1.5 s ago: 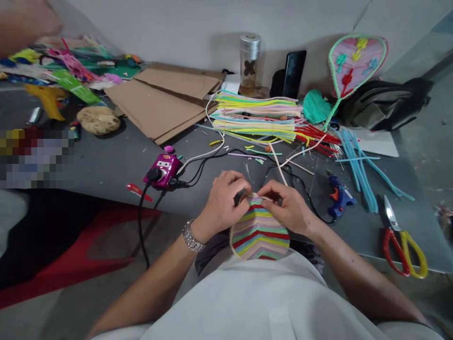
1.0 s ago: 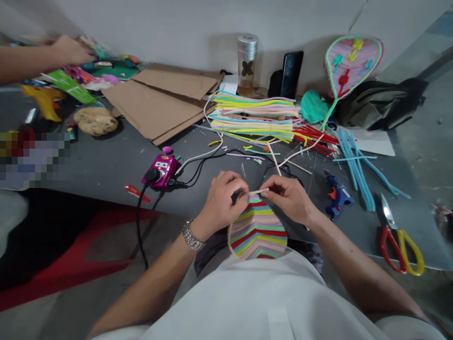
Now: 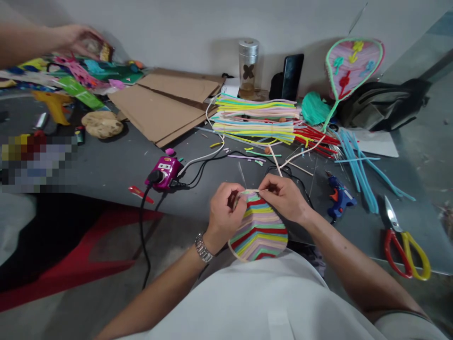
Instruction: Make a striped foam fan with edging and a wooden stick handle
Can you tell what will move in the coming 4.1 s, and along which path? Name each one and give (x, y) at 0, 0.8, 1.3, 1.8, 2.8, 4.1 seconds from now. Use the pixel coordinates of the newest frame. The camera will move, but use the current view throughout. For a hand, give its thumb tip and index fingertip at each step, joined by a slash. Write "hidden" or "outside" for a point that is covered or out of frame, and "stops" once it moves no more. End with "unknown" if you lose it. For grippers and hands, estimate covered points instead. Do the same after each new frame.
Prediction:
left hand: (242, 197)/(243, 194) (246, 205)/(243, 198) (187, 190)/(188, 175) (216, 217)/(213, 192) (201, 246)/(210, 214) (216, 203)/(211, 199)
right hand: (258, 193)/(261, 195) (267, 198)/(269, 202) (264, 202)/(269, 202) (265, 201)/(269, 201) (263, 204)/(266, 205) (262, 205)/(264, 207)

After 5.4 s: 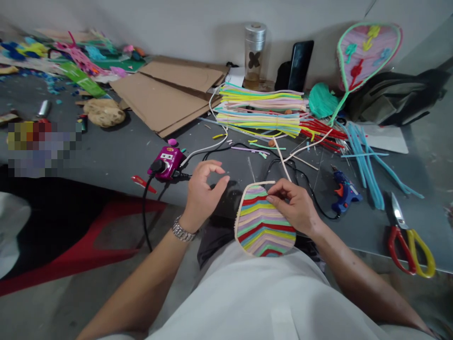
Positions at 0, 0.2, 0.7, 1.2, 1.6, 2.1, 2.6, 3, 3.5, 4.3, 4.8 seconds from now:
striped pipe-cleaner fan: (265, 222) (265, 222) (265, 223) (266, 221) (266, 221) (268, 223) (235, 214) (239, 218) stops
left hand: (225, 177)/(221, 178) (232, 184)/(227, 175) (246, 188)/(247, 183) (252, 191)/(249, 184) (251, 195)/(252, 188) (257, 194)/(259, 190) (239, 179)/(245, 176) (240, 184)/(243, 182) stops
right hand: (267, 197)/(270, 197) (267, 197)/(270, 197) (267, 197)/(271, 197) (269, 187)/(266, 184) (271, 188)/(261, 188) (272, 188)/(266, 190) (257, 184)/(256, 182) (258, 186)/(253, 188) (260, 187)/(252, 189) (256, 170)/(250, 172) (248, 172)/(244, 170)

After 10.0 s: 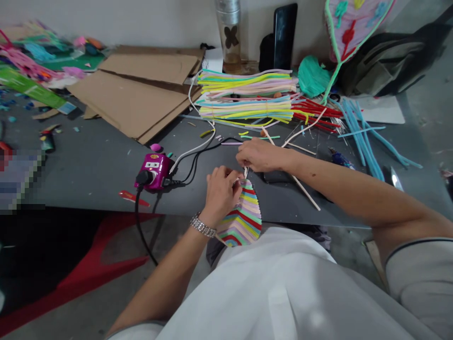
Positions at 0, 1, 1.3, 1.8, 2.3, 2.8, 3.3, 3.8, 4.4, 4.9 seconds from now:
striped pipe-cleaner fan: (241, 215) (242, 215) (242, 215) (242, 215) (242, 215) (241, 215) (238, 214) (235, 212) (263, 209) (300, 223)
left hand: (237, 183)/(241, 179) (236, 183)/(241, 179) (237, 183)/(241, 179) (237, 183)/(242, 179) (236, 183)/(242, 179) (236, 182)/(241, 179) (226, 179)/(231, 170) (212, 232)/(223, 215) (245, 239)/(253, 235) (278, 203)/(273, 185)
right hand: (248, 163)/(245, 168) (250, 162)/(249, 167) (248, 160)/(248, 166) (247, 161)/(243, 164) (247, 165)/(244, 169) (248, 158)/(246, 162) (269, 218)/(270, 223) (261, 234)/(258, 227) (282, 216)/(283, 196) (311, 202)/(313, 183)

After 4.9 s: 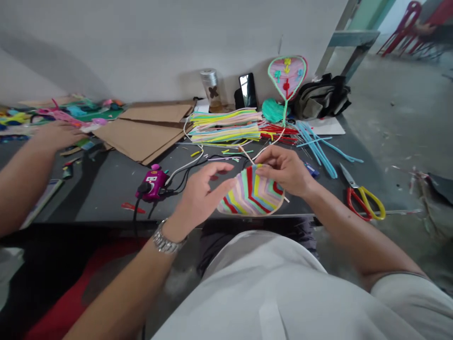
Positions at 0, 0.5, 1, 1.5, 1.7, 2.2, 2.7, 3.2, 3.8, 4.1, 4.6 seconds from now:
striped pipe-cleaner fan: (252, 193) (234, 177) (234, 171) (238, 172) (235, 174) (246, 168) (247, 167) (268, 147) (254, 161) (251, 167) (259, 176)
long pale pink pipe cleaner: (251, 161) (259, 170) (274, 165) (272, 146) (265, 164) (292, 142) (283, 154) (316, 140) (307, 139) (302, 137) (200, 70)
left hand: (235, 180)/(234, 172) (232, 170)/(226, 166) (223, 167)/(219, 159) (228, 169)/(225, 164) (237, 182)/(237, 180) (260, 211)/(256, 207) (256, 209)/(258, 209) (180, 190)/(178, 185) (221, 145)/(218, 141) (245, 145)/(241, 144) (260, 154)/(254, 150)
right hand: (250, 172)/(258, 166) (277, 187)/(276, 188) (275, 178)/(275, 174) (255, 181)/(263, 180) (253, 181)/(259, 180) (259, 176)/(264, 175) (261, 176)/(267, 175) (279, 162)/(286, 162) (271, 174)/(277, 174) (277, 170)/(277, 172) (245, 122)/(251, 123)

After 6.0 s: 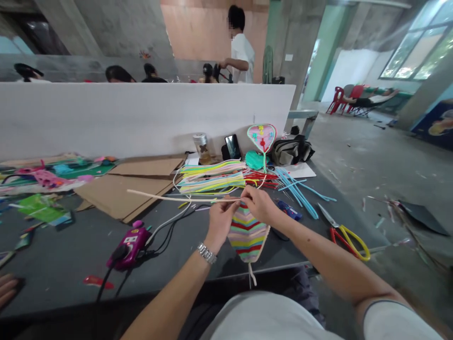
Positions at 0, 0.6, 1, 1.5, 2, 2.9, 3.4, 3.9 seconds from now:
striped pipe-cleaner fan: (248, 230) (246, 231) (244, 233) (244, 236) (244, 238) (246, 239) stops
long pale pink pipe cleaner: (187, 199) (197, 227) (198, 228) (196, 229) (193, 234) (190, 226) (184, 240) hidden
left hand: (242, 203)/(243, 202) (236, 204)/(241, 200) (236, 205)/(241, 204) (238, 209)/(240, 210) (238, 209)/(240, 212) (236, 216)/(239, 219) stops
right hand: (244, 198)/(243, 201) (241, 202)/(242, 203) (244, 207)/(245, 205) (244, 208)/(246, 208) (245, 211)/(246, 210) (243, 215)/(241, 216) stops

